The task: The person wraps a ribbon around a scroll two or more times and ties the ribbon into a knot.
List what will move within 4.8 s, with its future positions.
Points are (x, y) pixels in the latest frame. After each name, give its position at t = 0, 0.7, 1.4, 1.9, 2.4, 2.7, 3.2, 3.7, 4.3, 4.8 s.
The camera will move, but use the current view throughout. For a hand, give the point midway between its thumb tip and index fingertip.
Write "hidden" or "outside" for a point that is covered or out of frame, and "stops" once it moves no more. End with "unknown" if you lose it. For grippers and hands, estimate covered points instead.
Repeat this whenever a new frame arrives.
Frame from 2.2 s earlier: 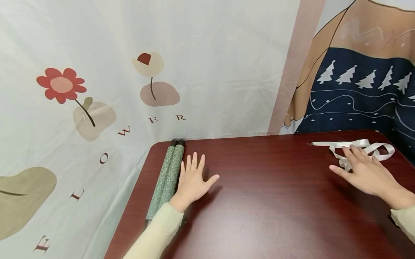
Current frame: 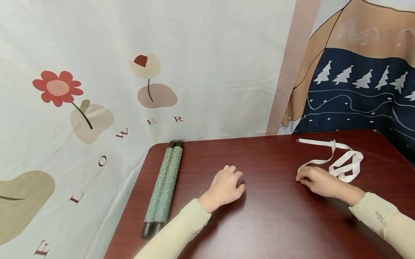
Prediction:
white ribbon: (344, 163) (333, 173) (333, 176) (334, 176) (332, 177) (334, 175) (335, 173) (330, 177) stops
left hand: (237, 181) (278, 188) (280, 198) (265, 201) (241, 195) (228, 195) (215, 193) (209, 194) (207, 191) (200, 188)
right hand: (295, 182) (292, 204) (293, 202) (298, 201) (298, 200) (303, 196) (318, 189) (327, 186) (331, 184) (336, 185)

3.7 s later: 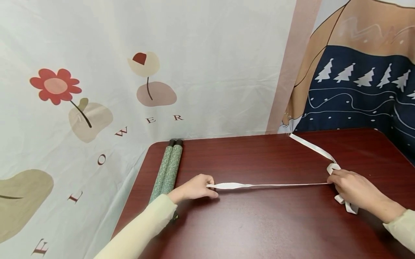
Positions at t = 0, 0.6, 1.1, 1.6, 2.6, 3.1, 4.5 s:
left hand: (209, 193) (206, 190) (200, 187) (192, 186) (179, 192) (178, 186) (164, 179)
right hand: (328, 186) (332, 184) (336, 184) (330, 179) (345, 180) (348, 180) (349, 179)

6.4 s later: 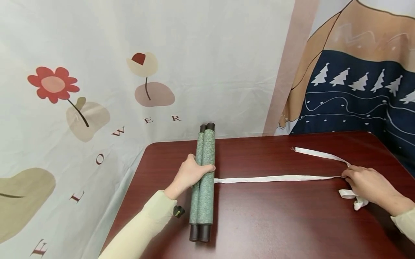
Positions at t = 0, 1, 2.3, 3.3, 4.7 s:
green patterned scroll: (204, 180) (242, 183) (257, 187) stops
white ribbon: (323, 178) (321, 177) (318, 177) (311, 178) (300, 179)
left hand: (200, 165) (236, 165) (246, 168) (232, 184) (197, 175)

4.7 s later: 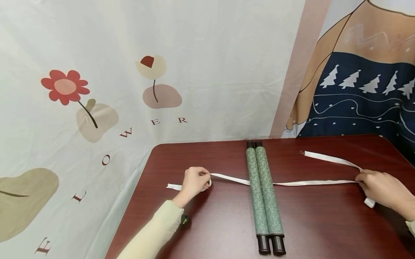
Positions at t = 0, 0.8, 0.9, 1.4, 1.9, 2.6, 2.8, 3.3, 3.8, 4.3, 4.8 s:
white ribbon: (309, 183) (298, 181) (296, 181) (291, 181) (286, 180) (284, 180) (283, 180) (281, 180) stops
left hand: (203, 177) (175, 169) (171, 169) (160, 167) (150, 170) (188, 173) (208, 179) (217, 189) (217, 189) (219, 189) (221, 173)
right hand: (358, 184) (358, 184) (358, 184) (358, 183) (358, 183) (338, 178) (318, 181) (303, 183) (304, 185) (304, 185) (308, 181)

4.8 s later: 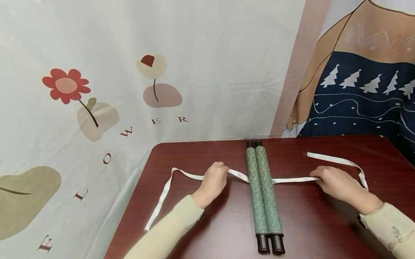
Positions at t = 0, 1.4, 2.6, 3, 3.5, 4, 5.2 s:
white ribbon: (279, 181) (277, 176) (264, 165) (263, 168) (262, 169) (261, 168) (268, 173)
left hand: (221, 172) (242, 166) (268, 174) (269, 176) (265, 177) (264, 176) (262, 174)
right hand: (308, 180) (288, 161) (253, 157) (257, 157) (267, 170) (269, 180) (307, 188)

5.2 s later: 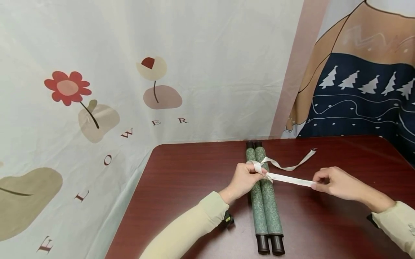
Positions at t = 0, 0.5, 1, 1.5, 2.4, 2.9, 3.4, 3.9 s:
white ribbon: (268, 173) (267, 172) (267, 172) (265, 169) (265, 167) (263, 165) (263, 165) (259, 168)
left hand: (262, 175) (258, 173) (260, 173) (261, 171) (267, 174) (264, 171) (260, 170) (256, 184)
right hand: (307, 188) (339, 190) unknown

